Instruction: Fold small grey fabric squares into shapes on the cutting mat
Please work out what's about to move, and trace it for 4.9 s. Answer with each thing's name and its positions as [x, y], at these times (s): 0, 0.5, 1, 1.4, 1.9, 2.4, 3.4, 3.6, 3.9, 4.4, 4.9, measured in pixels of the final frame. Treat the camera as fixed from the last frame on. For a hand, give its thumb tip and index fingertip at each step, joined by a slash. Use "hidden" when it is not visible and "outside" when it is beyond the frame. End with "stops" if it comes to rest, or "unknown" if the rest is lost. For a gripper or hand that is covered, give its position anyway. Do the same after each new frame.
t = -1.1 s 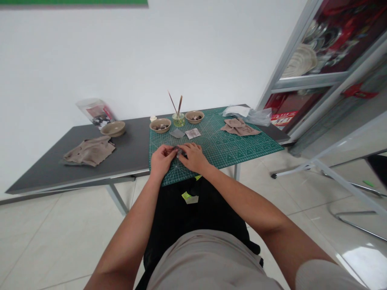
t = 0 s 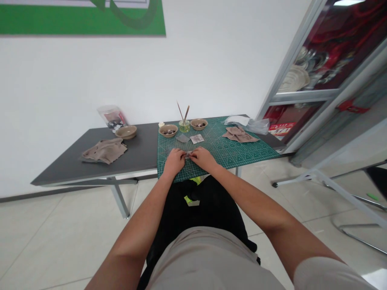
small creased grey square: [189, 154] [188, 155] [187, 157] [188, 154] [190, 155] [196, 149] [214, 137] stops
left hand: [184, 155]/[187, 157] [184, 156]/[187, 154] [183, 157]/[188, 148] [185, 156]/[189, 151] [185, 158]/[189, 151] [182, 153]/[185, 149] [184, 156]/[184, 154] [184, 156]/[184, 154] [184, 156]/[184, 154] [184, 153]/[184, 152] [191, 152]/[191, 151]
right hand: [189, 157]/[189, 158] [190, 156]/[190, 157] [189, 157]/[188, 157] [188, 157]/[188, 158] [188, 156]/[188, 151] [192, 154]/[193, 148] [193, 140]/[194, 135] [187, 145]/[190, 138] [193, 141]/[194, 137] [201, 142]/[202, 142] [195, 145]/[194, 142]

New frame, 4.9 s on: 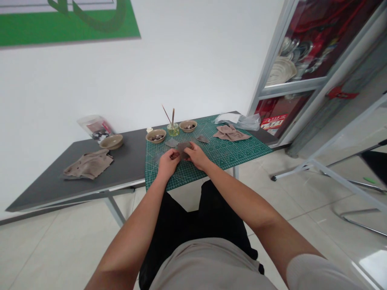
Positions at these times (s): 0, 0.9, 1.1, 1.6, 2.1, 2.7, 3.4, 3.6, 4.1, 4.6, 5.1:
right hand: [184, 149]/[183, 146] [177, 155]/[179, 152] [177, 156]/[181, 152] [179, 156]/[185, 153] [180, 158]/[186, 154] [179, 158]/[182, 154] stops

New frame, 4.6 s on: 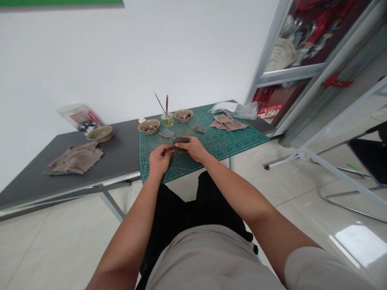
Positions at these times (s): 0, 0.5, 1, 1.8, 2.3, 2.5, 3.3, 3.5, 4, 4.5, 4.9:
grey square with pale printed back: [181, 143] [180, 144] [179, 144] [179, 144] [179, 143] [180, 141] [177, 150] [179, 150] [176, 151] [178, 150] [179, 149]
left hand: [172, 150]/[173, 148] [171, 149]/[172, 145] [172, 150]/[170, 149] [172, 149]/[170, 151] [170, 149]/[170, 150] [170, 149]/[170, 151] [174, 148]/[171, 152] [178, 153]/[179, 151] [177, 155]/[176, 153] stops
right hand: [176, 145]/[175, 142] [175, 147]/[176, 145] [174, 148]/[173, 145] [174, 147]/[175, 144] [173, 148]/[175, 144] [174, 143]/[177, 142] [175, 150]/[172, 145] [179, 151]/[175, 148] [179, 150]/[180, 151] [181, 153]/[182, 154] [182, 151]/[184, 152]

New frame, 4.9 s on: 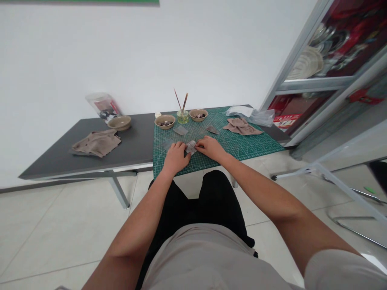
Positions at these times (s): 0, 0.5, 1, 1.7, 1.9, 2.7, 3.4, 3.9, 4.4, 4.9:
grey square with pale printed back: [191, 147] [191, 147] [192, 147] [192, 145] [194, 144] [194, 138] [199, 137] [190, 142] stops
left hand: [189, 153]/[188, 150] [190, 153]/[188, 150] [190, 153]/[188, 151] [190, 151]/[189, 147] [193, 149]/[193, 145] [185, 144]/[185, 142] [187, 144]/[187, 143] [185, 145]/[186, 146] [183, 145]/[185, 148] [181, 147]/[185, 148]
right hand: [194, 149]/[195, 150] [193, 149]/[194, 151] [194, 148]/[195, 150] [195, 146]/[195, 140] [195, 148]/[196, 141] [195, 144]/[197, 139] [196, 139]/[198, 138] [185, 138]/[188, 141] [183, 142]/[184, 143] [183, 145]/[189, 145]

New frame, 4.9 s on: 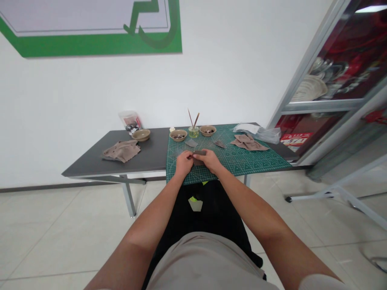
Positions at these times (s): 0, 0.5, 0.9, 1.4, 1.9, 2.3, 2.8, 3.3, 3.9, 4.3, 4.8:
right hand: [193, 156]/[198, 156] [195, 156]/[196, 155] [196, 157]/[195, 156] [197, 158]/[197, 158] [196, 158]/[196, 158] [196, 157]/[196, 157] [198, 155]/[197, 154] [198, 156]/[197, 154] [198, 155]/[198, 155] [199, 151]/[200, 150] [198, 155]/[198, 153]

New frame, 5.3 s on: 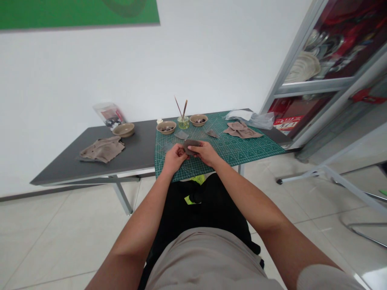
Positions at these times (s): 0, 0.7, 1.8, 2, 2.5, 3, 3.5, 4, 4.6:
grey square with pale printed back: [191, 147] [190, 148] [199, 138] [200, 148] [189, 147] [196, 147] stops
left hand: [187, 153]/[185, 150] [181, 152]/[183, 152] [182, 148]/[182, 148] [181, 146]/[181, 142] [185, 150]/[185, 147] [195, 155]/[199, 150] [190, 153]/[194, 153] [188, 153]/[192, 152] [192, 153]/[193, 151]
right hand: [188, 148]/[188, 146] [185, 150]/[186, 150] [201, 142]/[197, 138] [199, 153]/[199, 149] [187, 149]/[185, 146] [201, 144]/[200, 141] [199, 146]/[200, 142] [196, 149]/[201, 147] [196, 148]/[196, 144]

